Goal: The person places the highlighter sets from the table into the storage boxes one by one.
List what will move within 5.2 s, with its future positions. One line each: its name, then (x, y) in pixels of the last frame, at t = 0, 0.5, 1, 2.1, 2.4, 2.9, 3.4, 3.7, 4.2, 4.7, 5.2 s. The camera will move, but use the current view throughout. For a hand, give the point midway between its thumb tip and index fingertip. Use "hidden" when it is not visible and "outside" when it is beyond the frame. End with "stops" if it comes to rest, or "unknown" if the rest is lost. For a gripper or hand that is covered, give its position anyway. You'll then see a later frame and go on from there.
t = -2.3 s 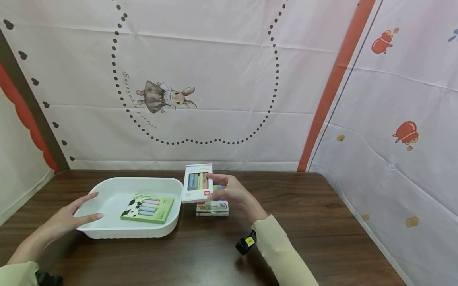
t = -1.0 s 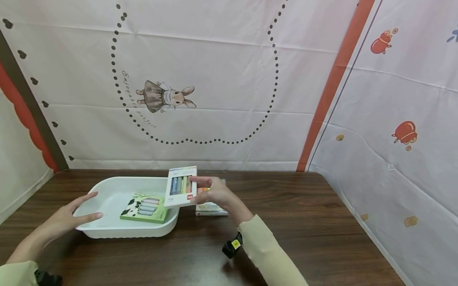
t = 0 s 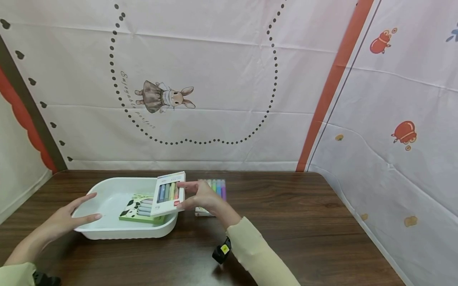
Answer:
white cardboard highlighter box: (168, 193) (164, 196) (160, 199) (155, 203) (153, 208) stops
right hand: (173, 197) (167, 198) (162, 201) (157, 203) (159, 202) (162, 197) (169, 193) (174, 191) (181, 190) (187, 190) (195, 187)

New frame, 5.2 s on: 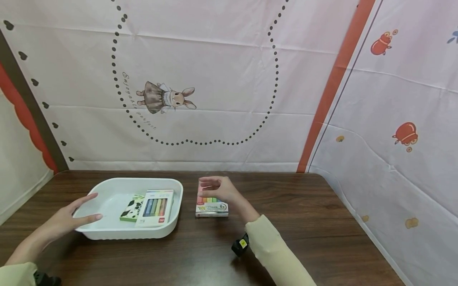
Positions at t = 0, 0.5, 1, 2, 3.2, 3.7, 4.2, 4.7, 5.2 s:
right hand: (196, 187) (202, 187) (210, 187) (218, 190) (214, 201) (213, 202) stops

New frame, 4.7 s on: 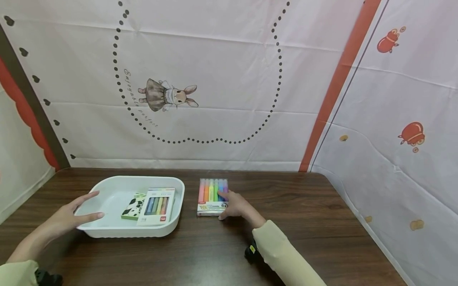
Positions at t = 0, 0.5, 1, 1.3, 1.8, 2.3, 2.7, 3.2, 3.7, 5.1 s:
right hand: (215, 205) (212, 203) (203, 206) (203, 207) (203, 205) (207, 197) (211, 196) (218, 195) (223, 195) (224, 193)

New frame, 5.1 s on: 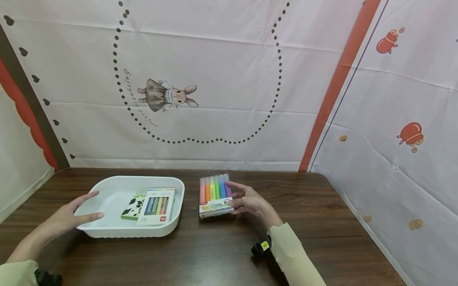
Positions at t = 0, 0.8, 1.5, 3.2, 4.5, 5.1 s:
clear pack of neon highlighters: (216, 195) (213, 192) (207, 191) (179, 188) (159, 198) (157, 201)
right hand: (224, 193) (222, 190) (218, 189) (191, 186) (167, 192) (163, 195)

